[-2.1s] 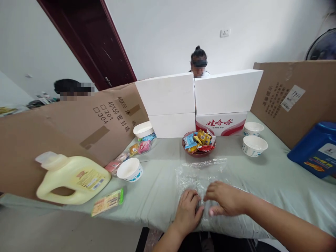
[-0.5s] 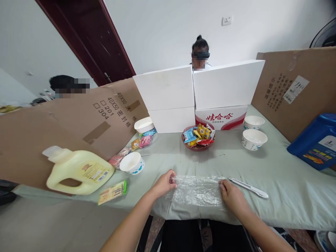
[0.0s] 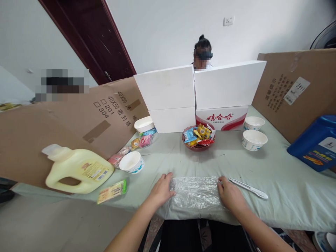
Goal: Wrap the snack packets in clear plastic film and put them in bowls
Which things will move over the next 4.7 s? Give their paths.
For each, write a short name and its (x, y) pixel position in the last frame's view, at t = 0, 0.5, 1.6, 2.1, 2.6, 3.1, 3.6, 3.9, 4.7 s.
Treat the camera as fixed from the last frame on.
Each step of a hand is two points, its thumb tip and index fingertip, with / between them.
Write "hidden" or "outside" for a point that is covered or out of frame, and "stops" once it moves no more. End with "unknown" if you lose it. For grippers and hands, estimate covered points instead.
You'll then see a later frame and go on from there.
clear plastic film bag: (196, 193) (202, 194) (194, 194) (194, 194) (198, 199) (202, 193) (202, 190) (202, 189) (203, 196)
left hand: (172, 191)/(174, 175) (205, 211)/(206, 188) (162, 202)/(163, 203) (165, 208)/(167, 205) (175, 211)/(181, 210) (178, 187)/(181, 188) (178, 181)/(178, 177) (181, 180)/(183, 175) (184, 202)/(183, 189)
right hand: (220, 183)/(219, 181) (223, 179)/(222, 175) (208, 198)/(205, 182) (208, 198)/(205, 182) (224, 232)/(215, 205) (228, 196)/(225, 196) (227, 190)/(227, 184) (218, 191)/(218, 181) (231, 214)/(224, 198)

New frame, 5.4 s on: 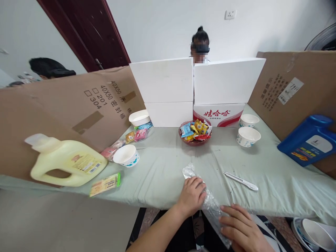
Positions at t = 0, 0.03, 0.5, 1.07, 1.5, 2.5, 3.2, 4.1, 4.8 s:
clear plastic film bag: (208, 203) (209, 204) (201, 186) (197, 184) (196, 186) (200, 187) (197, 180) (195, 183) hidden
left hand: (206, 195)/(207, 186) (207, 197)/(209, 188) (199, 198)/(208, 194) (197, 196)/(206, 195) (192, 192)/(198, 193) (194, 185)/(200, 181) (190, 184)/(193, 168) (194, 189)/(197, 180) (190, 181)/(192, 182)
right hand: (231, 235)/(220, 237) (229, 236)/(218, 238) (197, 171)/(193, 172) (193, 168)/(193, 170) (193, 168)/(194, 170) (204, 204)/(200, 206) (199, 173)/(198, 175) (197, 187)/(192, 174) (217, 178)/(211, 175)

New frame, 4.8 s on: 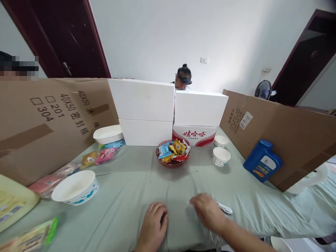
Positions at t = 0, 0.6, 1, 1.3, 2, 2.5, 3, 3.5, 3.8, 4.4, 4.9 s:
clear plastic film bag: (109, 155) (109, 155) (109, 155) (109, 155) (121, 153) (170, 201) (174, 202) (176, 203) (171, 201) (165, 202) (175, 194)
pink snack packet: (107, 155) (107, 155) (107, 155) (107, 155) (120, 153) (170, 203) (174, 203) (176, 204) (171, 205) (172, 205) (176, 199)
white utility knife: (223, 207) (223, 207) (223, 207) (223, 207) (223, 207) (223, 207) (223, 207) (197, 197) (207, 201) (226, 209) (226, 209)
left hand: (165, 214)/(168, 215) (164, 215)/(167, 217) (166, 219)/(169, 217) (147, 193)/(150, 185) (128, 159)/(123, 155) (164, 189)/(164, 188) (168, 204)/(175, 195) (167, 204)/(172, 200) (167, 205)/(166, 198) (148, 193)/(148, 195) (161, 205)/(163, 206)
right hand: (196, 205)/(189, 203) (214, 155)/(218, 158) (182, 185)/(181, 187) (168, 203)/(167, 204) (169, 200)/(168, 204) (178, 189)/(177, 184) (179, 188)/(177, 184) (199, 201)/(197, 197) (180, 201)/(176, 203) (179, 210)/(178, 193) (197, 196)/(192, 192)

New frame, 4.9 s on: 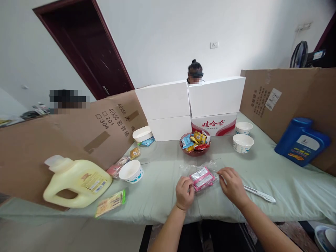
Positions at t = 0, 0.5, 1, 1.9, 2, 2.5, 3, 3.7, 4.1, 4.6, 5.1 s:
clear plastic film bag: (201, 175) (203, 178) (203, 185) (199, 170) (199, 169) (193, 175) (214, 183) (211, 198) (199, 204) (201, 203) (206, 199)
pink snack packet: (202, 179) (203, 183) (209, 190) (198, 140) (198, 144) (195, 149) (199, 146) stops
left hand: (190, 183)/(192, 184) (199, 183)/(195, 175) (196, 180)/(196, 175) (200, 189)/(201, 179) (200, 189)/(200, 178) (197, 191)/(199, 174) unknown
right hand: (221, 177)/(216, 174) (214, 185)/(211, 173) (209, 194)/(207, 183) (202, 145)/(199, 139) (202, 146)/(197, 141) (197, 151)/(191, 142) (199, 215)/(190, 194) (226, 220)/(228, 221) (208, 197)/(204, 189) (207, 196)/(207, 183) (217, 181)/(220, 167)

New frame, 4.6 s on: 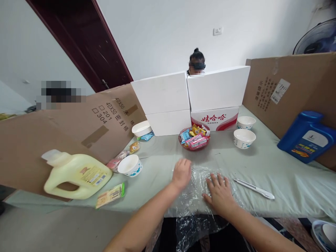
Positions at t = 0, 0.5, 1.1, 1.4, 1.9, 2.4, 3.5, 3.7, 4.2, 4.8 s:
clear plastic film bag: (197, 198) (203, 195) (204, 192) (203, 187) (200, 182) (203, 183) (196, 184) (202, 184) (206, 188) (207, 184)
left hand: (189, 169)/(193, 167) (190, 181)/(190, 169) (180, 221)/(185, 224) (177, 193)/(176, 195) (179, 172)/(179, 172) (203, 190)/(205, 179) (178, 191)/(177, 177) (182, 208)/(185, 196) (179, 194)/(182, 196) (184, 177)/(184, 175)
right hand: (204, 191)/(205, 178) (214, 176)/(218, 163) (239, 217)/(232, 217) (233, 201)/(229, 203) (221, 175)/(221, 170) (221, 172)/(221, 173) (213, 191)/(213, 174) (218, 210)/(211, 190) (232, 200)/(228, 202) (229, 179)/(229, 178)

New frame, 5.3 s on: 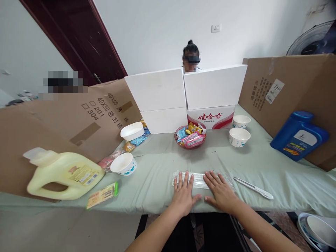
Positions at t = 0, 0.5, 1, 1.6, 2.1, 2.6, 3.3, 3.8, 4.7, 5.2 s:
clear plastic film bag: (200, 181) (208, 196) (206, 193) (200, 181) (202, 185) (205, 184) (203, 182) (200, 181) (199, 180) hidden
left hand: (201, 195)/(194, 176) (195, 183)/(194, 176) (206, 203)/(208, 185) (203, 201)/(207, 188) (201, 183)/(201, 183) (201, 184)/(204, 174) (200, 187)/(204, 178) (198, 183)/(200, 180) (185, 174)/(187, 172) (191, 173)/(192, 177)
right hand: (204, 198)/(203, 177) (231, 219)/(218, 209) (220, 218)/(213, 224) (199, 169)/(199, 169) (201, 169)/(201, 167) (214, 207)/(205, 195) (206, 183)/(202, 183) (201, 174)/(201, 174) (195, 192)/(194, 173) (212, 178)/(209, 178)

